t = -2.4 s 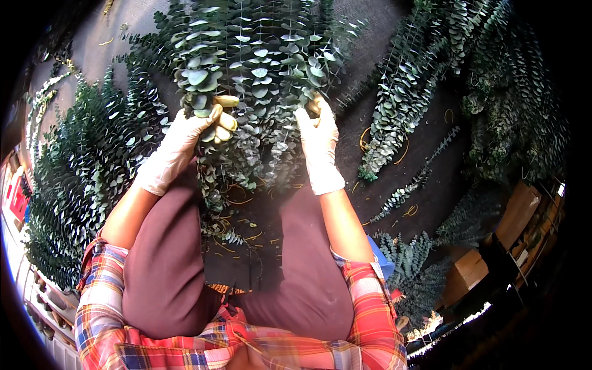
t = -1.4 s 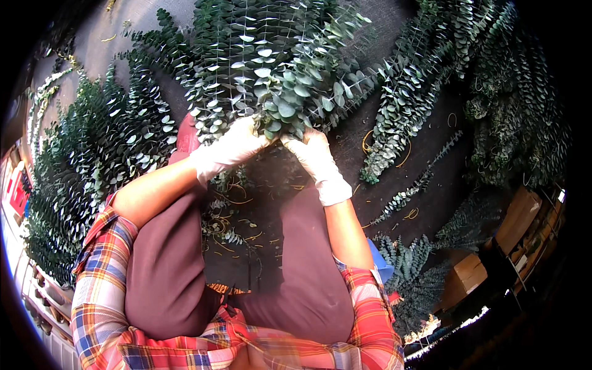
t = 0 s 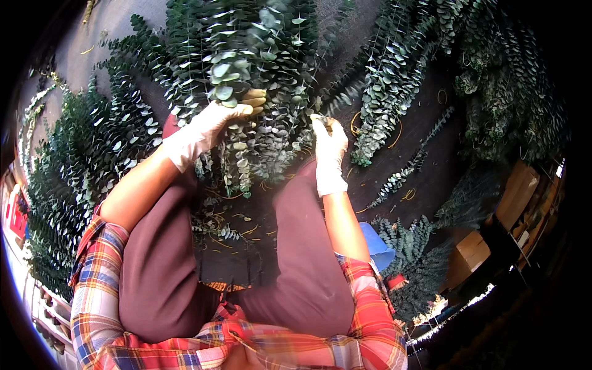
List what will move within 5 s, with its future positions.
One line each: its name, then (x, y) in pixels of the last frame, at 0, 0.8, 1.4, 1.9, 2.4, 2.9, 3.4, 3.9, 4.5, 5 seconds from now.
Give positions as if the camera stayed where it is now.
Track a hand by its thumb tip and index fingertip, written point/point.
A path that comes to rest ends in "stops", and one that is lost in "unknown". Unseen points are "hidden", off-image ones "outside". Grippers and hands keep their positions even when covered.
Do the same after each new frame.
bunch of eucalyptus stems: (231, 83) (226, 84) (229, 78) (219, 79) (225, 80) (231, 78) (239, 88) (204, 77) (247, 89) (246, 95)
long eucalyptus sprig: hidden hidden hidden hidden hidden hidden hidden hidden (297, 62) (435, 193)
left hand: (254, 109)/(262, 94) (249, 114)/(258, 93) (251, 114)/(258, 93) (241, 106)/(248, 88) (251, 104)/(262, 92) (252, 112)/(259, 96) (260, 126)/(266, 112) (227, 103)/(240, 92) (269, 125)/(278, 110) (253, 140)/(261, 121)
right hand: (313, 120)/(315, 116) (328, 108)/(320, 104) (288, 86)/(292, 89) (298, 87)/(302, 84) (274, 91)/(279, 86) (292, 92)/(281, 80) (283, 78)/(277, 66) (270, 87)/(275, 80) (285, 93)/(288, 86) (362, 166)/(372, 156)

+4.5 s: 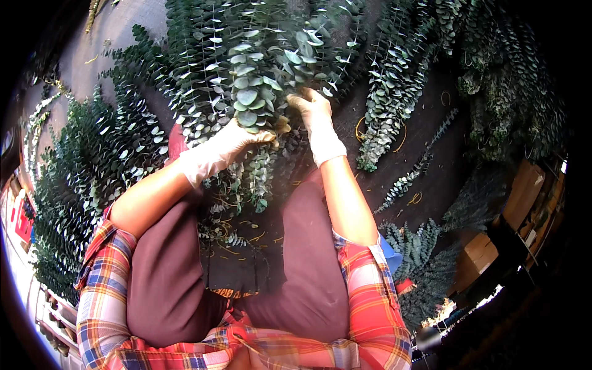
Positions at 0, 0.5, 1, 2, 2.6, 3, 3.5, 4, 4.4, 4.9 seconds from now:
bunch of eucalyptus stems: (252, 97) (246, 90) (314, 61) (387, 298) (358, 314) (394, 286) (389, 294) (395, 290) (390, 287) (394, 269)
long eucalyptus sprig: (301, 69) (439, 197) (424, 309) (349, 348) (339, 348) (359, 351) (412, 368) (412, 357) (401, 351) (417, 342)
left hand: (274, 133)/(283, 117) (258, 148)/(266, 129) (294, 227)/(301, 196) (362, 330)/(385, 336) (354, 341)/(380, 358) (343, 326)/(364, 327) (327, 363)/(342, 349) (344, 356)/(359, 344) (346, 356)/(359, 344) (346, 339)/(359, 332)
right hand: (290, 100)/(292, 93) (367, 173)/(376, 162) (387, 288)/(393, 286) (339, 331)/(341, 325) (343, 327)/(347, 321) (365, 342)/(370, 334) (353, 363)/(362, 355) (366, 344)/(371, 343) (365, 350)/(382, 338) (363, 331)/(365, 322)

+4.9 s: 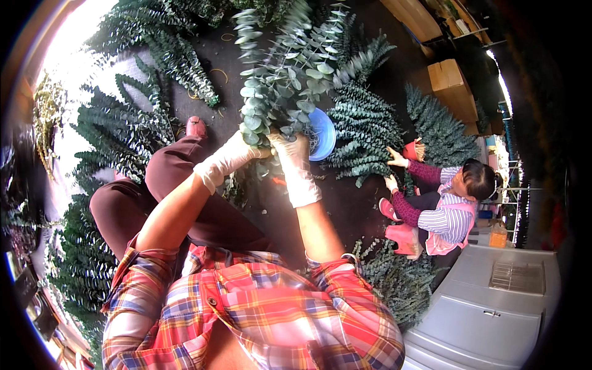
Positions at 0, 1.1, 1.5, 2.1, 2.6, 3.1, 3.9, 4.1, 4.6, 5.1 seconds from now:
bunch of eucalyptus stems: (273, 102) (164, 44) (28, 233) (124, 319) (117, 283) (117, 283) hidden hidden hidden hidden
loose bundle of eucalyptus stems: (125, 125) (125, 125) (125, 125) (125, 125) (125, 125) (125, 125) (119, 139) (126, 139) (133, 133) (132, 137)
left hand: (271, 151)/(276, 137) (210, 79)/(204, 74) (23, 240)/(24, 245) (131, 335)/(132, 337) (125, 267)/(111, 286) (114, 287)/(101, 298) (117, 152)/(111, 164) (121, 151)/(122, 150) (117, 166)/(120, 165) (119, 164)/(118, 164)
right hand: (266, 128)/(272, 128) (394, 300)/(398, 299) (273, 214)/(270, 215) (240, 133)/(235, 128) outside (258, 143)/(255, 138) (139, 140)/(138, 114) (144, 128)/(147, 112) (161, 111)/(161, 107) (147, 137)/(149, 128)

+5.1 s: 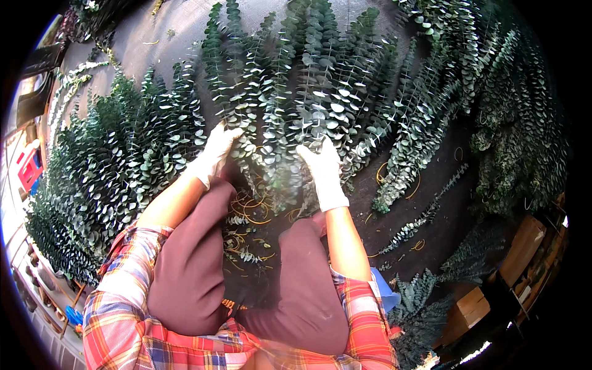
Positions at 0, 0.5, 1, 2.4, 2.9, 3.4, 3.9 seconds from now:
loose bundle of eucalyptus stems: (291, 106) (284, 108) (284, 106) (268, 99) (271, 107) (268, 111) (262, 100)
left hand: (243, 128)/(243, 118) (232, 130)/(223, 115) (247, 117)/(232, 84) (261, 116)/(256, 107) (255, 111)/(251, 110) (243, 112)/(221, 85) (260, 115)/(266, 108)
right hand: (303, 150)/(317, 138) (305, 150)/(329, 134) (288, 143)/(316, 109) (280, 139)/(301, 110) (308, 124)/(326, 106) (310, 124)/(314, 117) (268, 127)/(276, 116)

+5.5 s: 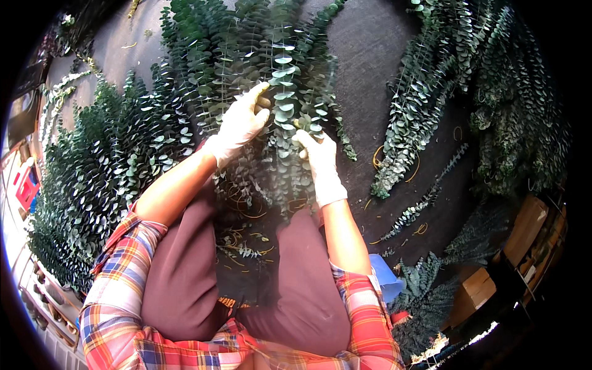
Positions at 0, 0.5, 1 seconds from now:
loose bundle of eucalyptus stems: (250, 88) (246, 86) (245, 100)
slender eucalyptus sprig: (313, 116) (358, 122) (405, 172)
left hand: (271, 112)/(266, 85) (264, 102)/(263, 81) (253, 90)/(254, 87)
right hand: (299, 130)/(299, 127) (336, 131)/(332, 123) (397, 166)/(397, 166)

